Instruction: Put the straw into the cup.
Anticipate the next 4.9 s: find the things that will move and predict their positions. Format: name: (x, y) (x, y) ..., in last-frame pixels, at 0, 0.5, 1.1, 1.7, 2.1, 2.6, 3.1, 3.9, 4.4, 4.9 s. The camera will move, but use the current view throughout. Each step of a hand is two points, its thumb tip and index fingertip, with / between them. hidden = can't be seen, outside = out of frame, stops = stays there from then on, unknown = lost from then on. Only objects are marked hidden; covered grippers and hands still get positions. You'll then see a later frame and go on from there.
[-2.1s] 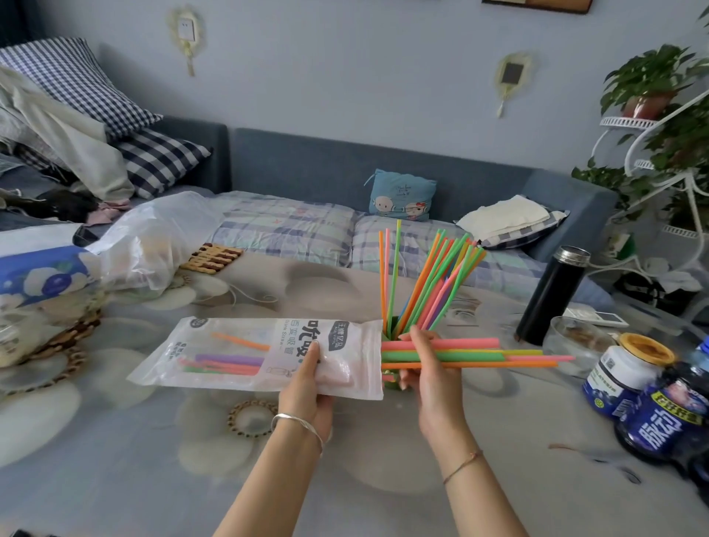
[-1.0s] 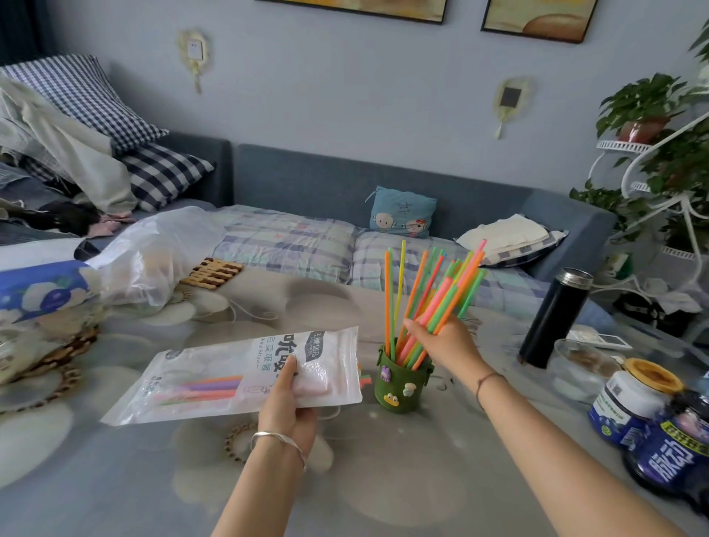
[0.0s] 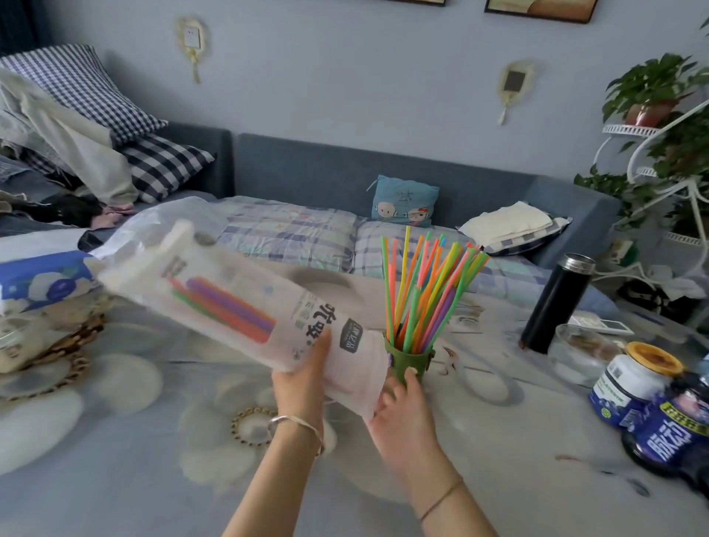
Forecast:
clear plastic straw wrapper: (246, 313) (231, 322) (254, 358) (275, 362) (239, 362) (233, 358) (232, 357) (242, 354) stops
bunch of purple, orange, green and pink straws: (271, 330) (288, 350) (405, 368) (460, 358) (510, 273) (433, 288) (417, 297) hidden hidden hidden
small bunch of pink and green straws: hidden hidden (254, 375) (266, 377) (238, 378) (231, 376) (231, 374) (239, 371) (244, 368) (243, 366)
left hand: (328, 330)/(314, 325) (310, 326)/(293, 322) (313, 342)/(312, 341) (335, 350)/(334, 350) (301, 342)/(301, 339) (294, 339)/(292, 336) (294, 338)/(292, 334) (306, 337)/(304, 333) (309, 336)/(309, 334) (309, 336)/(310, 333)
right hand: (400, 367)/(376, 359) (386, 364)/(378, 383) (423, 342)/(410, 361) (449, 329)/(432, 354) (484, 255)/(468, 284) (404, 285)/(415, 311) (396, 288)/(415, 300) (412, 315)/(414, 316) (432, 275)/(443, 275) (430, 261)/(431, 271)

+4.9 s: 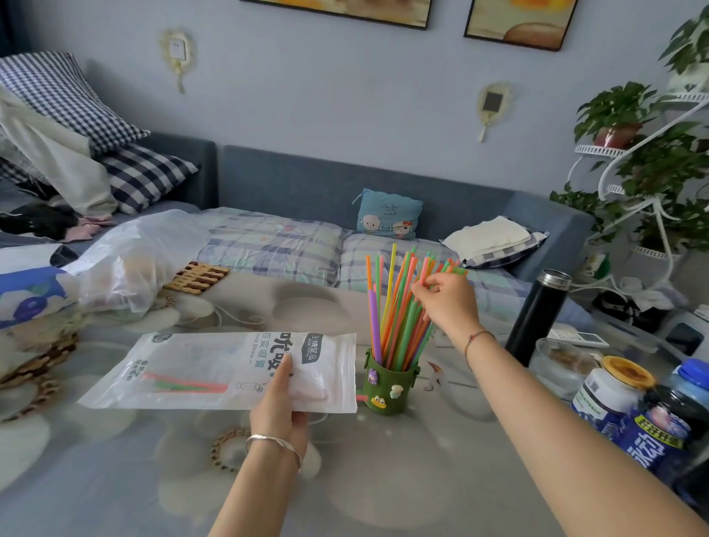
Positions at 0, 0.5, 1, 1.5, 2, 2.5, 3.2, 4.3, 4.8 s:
clear plastic straw wrapper: (228, 372) (235, 374) (230, 371) (241, 372) (280, 398) (296, 407) (296, 407) (303, 415) (236, 364)
single pink straw: (412, 319) (424, 268) (407, 311) (419, 303) (414, 309) (428, 286) (457, 252) hidden hidden
small bunch of pink and green straws: (226, 389) (233, 391) (230, 388) (237, 388) (266, 403) (270, 409) (270, 409) (274, 417) (230, 390)
left hand: (294, 356)/(296, 352) (302, 357)/(299, 352) (298, 359)/(296, 354) (307, 357)/(303, 350) (340, 370)/(339, 386) (400, 342)/(386, 348) (400, 311)/(390, 303) (346, 407)/(326, 389) (284, 359)/(313, 353)
right hand: (415, 279)/(416, 288) (433, 211)/(427, 228) (412, 267)/(412, 276) (427, 261)/(424, 266) (410, 298)/(408, 295) (424, 275)/(424, 277) (464, 223)/(456, 229) (368, 435)/(388, 430) (346, 400)/(358, 392)

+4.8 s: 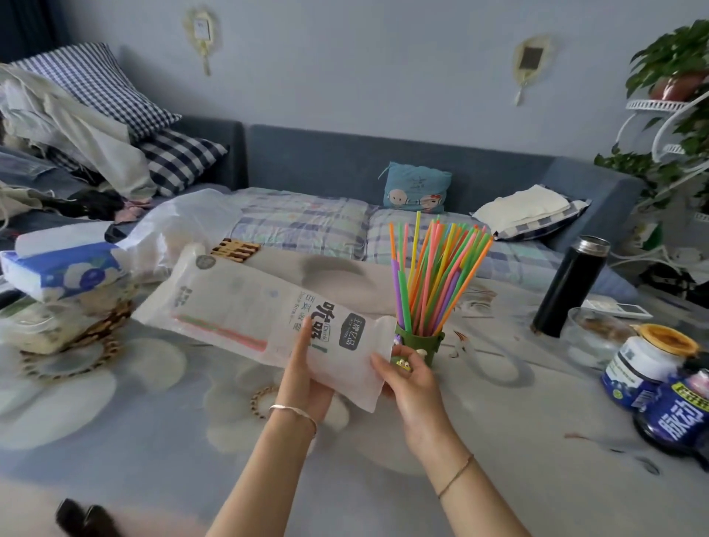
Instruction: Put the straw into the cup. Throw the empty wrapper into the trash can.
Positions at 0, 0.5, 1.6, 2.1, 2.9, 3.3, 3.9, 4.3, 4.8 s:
clear plastic straw wrapper: (268, 323) (277, 280) (261, 325) (280, 255) (261, 321) (261, 321) (271, 317) (273, 313) (286, 313)
small bunch of pink and green straws: (264, 347) (283, 318) (417, 360) (398, 372) (456, 268) (437, 284) hidden hidden hidden
left hand: (312, 320)/(339, 316) (325, 309)/(322, 304) (298, 310)/(303, 310) (328, 298)/(329, 292) (289, 311)/(302, 318) (287, 309)/(302, 315) (307, 310)/(313, 314) (315, 314)/(319, 312) (291, 313)/(305, 319)
right hand: (370, 359)/(382, 352) (389, 366)/(364, 364) (403, 340)/(392, 346) (392, 349)/(375, 351) (435, 262)/(444, 297) (432, 258)/(442, 288) (387, 332)/(377, 360) (378, 357)/(372, 359) (372, 359)/(390, 355)

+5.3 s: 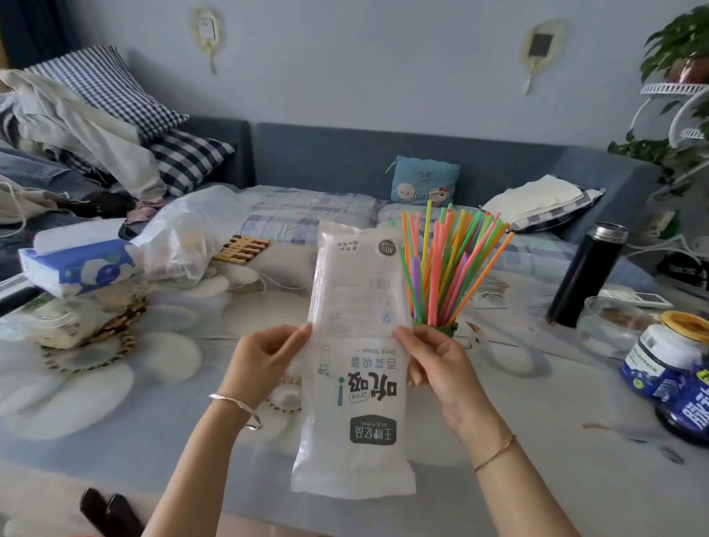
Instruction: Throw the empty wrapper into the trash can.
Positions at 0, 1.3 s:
clear plastic straw wrapper: (357, 357) outside
left hand: (309, 325)/(315, 342) outside
right hand: (396, 332)/(398, 341) (236, 453)/(240, 438)

